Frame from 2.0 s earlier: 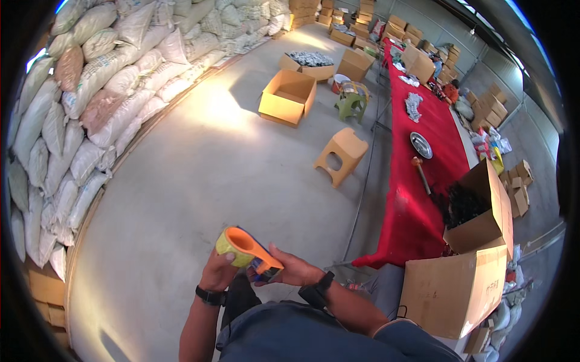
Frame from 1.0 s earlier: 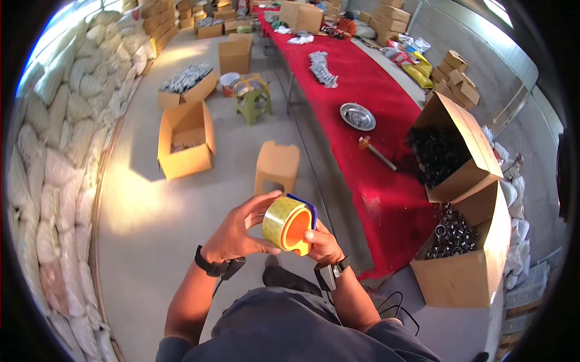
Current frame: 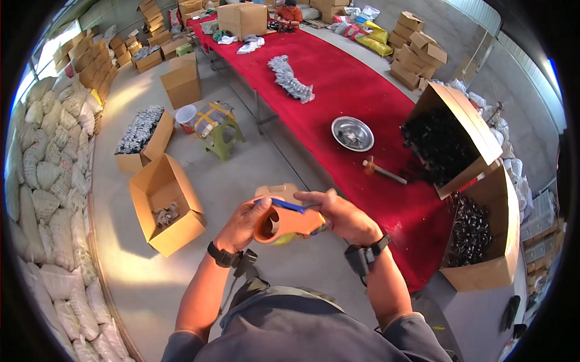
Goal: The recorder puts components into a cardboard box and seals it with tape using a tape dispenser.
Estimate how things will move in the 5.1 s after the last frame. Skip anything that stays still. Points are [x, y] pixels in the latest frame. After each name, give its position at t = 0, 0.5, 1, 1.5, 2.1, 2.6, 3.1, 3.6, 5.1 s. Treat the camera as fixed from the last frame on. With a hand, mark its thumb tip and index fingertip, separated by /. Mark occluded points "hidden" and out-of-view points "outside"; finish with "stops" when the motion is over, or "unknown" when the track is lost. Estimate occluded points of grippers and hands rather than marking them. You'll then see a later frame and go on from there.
orange and blue tape dispenser with tape roll: [285, 223] [244, 184] [275, 162] [258, 179] [252, 211] [251, 213] [236, 218] [221, 209] [218, 230]
left hand: [275, 204]/[286, 205] [233, 184]/[252, 190] [256, 187]/[274, 195] [250, 166]/[247, 171] [235, 212]/[240, 212] [235, 213]/[238, 215] [214, 215]/[217, 219] [208, 219]/[207, 222] [175, 207]/[175, 208]
right hand: [326, 195]/[299, 199] [240, 201]/[232, 175] [273, 171]/[266, 167] [260, 194]/[260, 169] [261, 222]/[255, 201] [258, 223]/[253, 203] [244, 229]/[236, 202] [229, 217]/[220, 194] [224, 226]/[213, 216]

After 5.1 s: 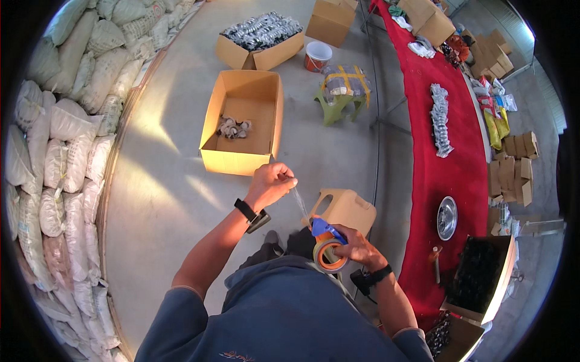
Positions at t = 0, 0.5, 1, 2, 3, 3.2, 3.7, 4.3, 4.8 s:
orange and blue tape dispenser with tape roll: [328, 244] [344, 207] [346, 194] [284, 181] [273, 175] [270, 174] [267, 173] [267, 169] [262, 169]
open cardboard box with a few components: [242, 122] [242, 122] [242, 122] [261, 125] [274, 125] [275, 125] [288, 141] [259, 126] [257, 124]
left hand: [295, 181]/[291, 180] [304, 146]/[297, 145] [261, 174]/[254, 169] [272, 146]/[267, 139] [269, 142]/[259, 144] [267, 141]/[259, 143] [271, 156]/[271, 154] [263, 160]/[272, 155] [261, 159]/[267, 155]
right hand: [338, 248]/[331, 225] [357, 211]/[332, 203] [354, 196]/[333, 194] [285, 184]/[284, 183] [274, 177]/[276, 173] [271, 177]/[273, 174] [268, 176]/[270, 173] [266, 171]/[269, 172] [259, 173]/[263, 174]

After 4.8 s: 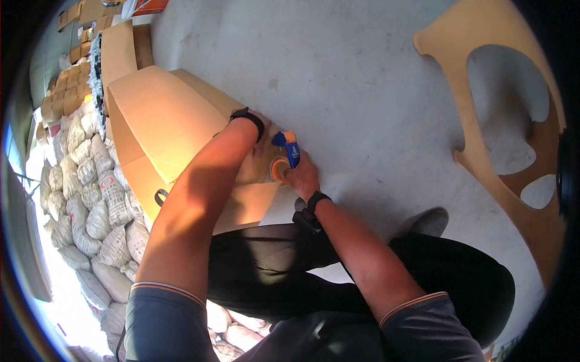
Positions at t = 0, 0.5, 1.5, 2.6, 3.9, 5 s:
orange and blue tape dispenser with tape roll: [285, 156] [289, 178] [275, 183] [292, 128] [313, 172] [353, 117]
open cardboard box with a few components: [184, 145] [183, 141] [180, 158] [185, 125] [207, 94] [222, 105]
left hand: [254, 159]/[263, 131] [235, 132]/[245, 112] [182, 240]/[165, 230] [158, 152]/[164, 148] [179, 61]/[201, 63] [226, 166]/[219, 162]
right hand: [288, 169]/[297, 159] [292, 191]/[300, 182] [278, 190]/[287, 184] [299, 138]/[309, 128] [310, 186]/[321, 173] [350, 121]/[362, 115]

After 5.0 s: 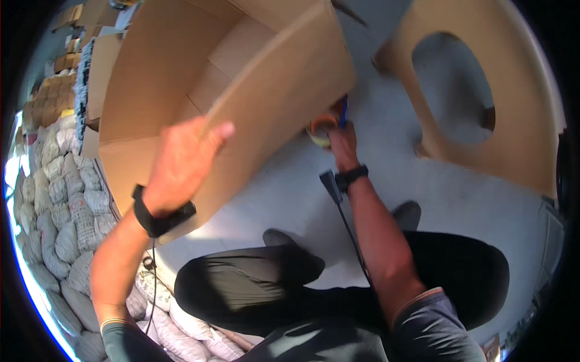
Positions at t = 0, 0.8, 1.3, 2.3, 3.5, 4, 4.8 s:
orange and blue tape dispenser with tape roll: [328, 124] [285, 193] [284, 195] [351, 150] [306, 199] [321, 199] [358, 207]
open cardboard box with a few components: [222, 95] [235, 129] [220, 132] [270, 125] [261, 125] [257, 127] [251, 138]
left hand: [230, 130]/[218, 139] outside/[280, 8] [220, 218]/[210, 191] [318, 125]/[289, 104] [217, 159]/[221, 155] [204, 149]/[202, 142] [199, 149]/[195, 130]
right hand: [326, 126]/[336, 123] [283, 205]/[295, 196] [284, 206]/[294, 196] [338, 157]/[345, 148] [303, 213]/[315, 203] [319, 213]/[330, 201] [350, 220]/[367, 208]

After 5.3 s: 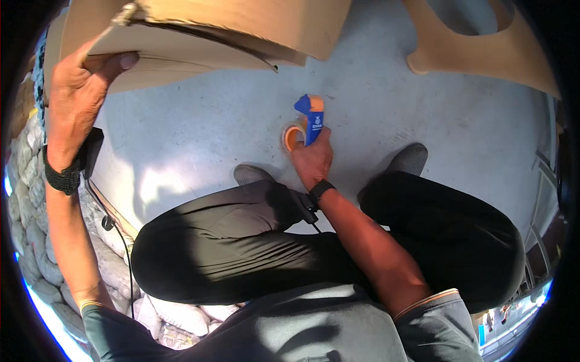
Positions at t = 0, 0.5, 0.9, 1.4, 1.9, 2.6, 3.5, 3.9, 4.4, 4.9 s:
orange and blue tape dispenser with tape roll: [305, 123] [287, 124] [279, 125] [254, 153] [271, 146] [247, 135] [244, 135] [234, 95] [256, 78] [263, 85]
open cardboard box with a few components: [199, 38] [197, 8] outside outside [176, 4] [181, 13] [185, 21] [173, 26] [192, 37] [191, 36]
left hand: [128, 56]/[129, 42] [96, 67]/[95, 65] [85, 71]/[82, 73] [86, 80]/[84, 80] [90, 78]/[82, 86] [92, 80]/[81, 89] [98, 80]/[92, 83] [109, 65]/[111, 64] [109, 99]/[105, 54] [123, 124]/[114, 126]
right hand: [302, 140]/[317, 131] [285, 141]/[299, 132] [278, 141]/[291, 133] [260, 166]/[267, 154] [277, 161]/[288, 150] [251, 152]/[263, 141] [248, 152]/[259, 143] [231, 111]/[246, 105] [236, 92]/[244, 88] [254, 94]/[265, 89]

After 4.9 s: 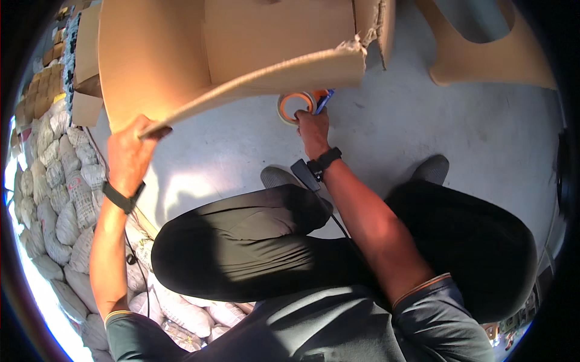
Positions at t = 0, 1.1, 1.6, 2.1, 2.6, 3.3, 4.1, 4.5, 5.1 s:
orange and blue tape dispenser with tape roll: [304, 105] hidden [273, 98] [251, 115] [280, 174] [284, 186] [279, 187] [284, 157] [300, 115]
open cardboard box with a few components: [240, 50] [216, 92] [176, 139] [164, 152] [167, 139] [175, 156] [183, 170] [204, 196] [216, 187]
left hand: [163, 133]/[152, 133] [270, 263]/[253, 259] [187, 214]/[178, 207] [166, 207]/[164, 207] [143, 157]/[146, 151] [149, 111]/[150, 106] [175, 204]/[167, 199] [178, 166]/[164, 157] [182, 223]/[156, 194]
right hand: [295, 113]/[305, 108] [342, 147]/[341, 139] [267, 99]/[278, 100] [257, 124]/[267, 113] [280, 187]/[289, 177] [290, 200]/[291, 186] [288, 197]/[291, 185] [285, 171]/[295, 159] [300, 121]/[310, 115]

